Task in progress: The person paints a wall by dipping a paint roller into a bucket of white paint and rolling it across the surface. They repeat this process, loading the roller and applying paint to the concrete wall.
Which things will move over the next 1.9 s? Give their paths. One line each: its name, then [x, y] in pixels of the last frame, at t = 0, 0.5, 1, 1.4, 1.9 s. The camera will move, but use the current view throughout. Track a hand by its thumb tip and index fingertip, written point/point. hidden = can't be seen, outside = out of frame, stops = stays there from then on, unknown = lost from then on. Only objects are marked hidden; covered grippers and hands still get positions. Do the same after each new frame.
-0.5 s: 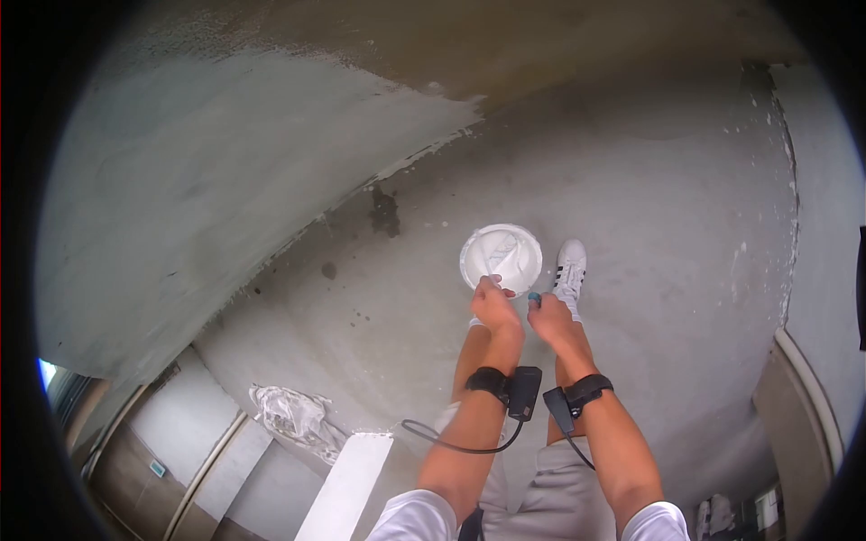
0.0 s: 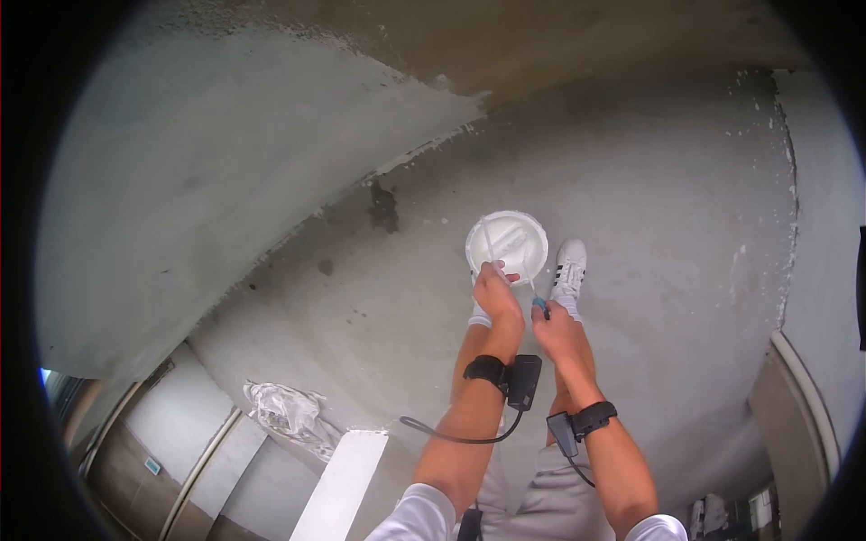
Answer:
white paint bucket: [506, 248] [479, 265] [218, 515] outside [180, 459]
paint roller with blue handle: [529, 281] [544, 300] outside hidden hidden
left hand: [488, 264]/[502, 263] [438, 292]/[464, 283] [164, 489]/[222, 491] [114, 494]/[145, 505] [150, 436]/[173, 451]
right hand: [539, 306]/[544, 311] [564, 380]/[570, 377] outside unknown

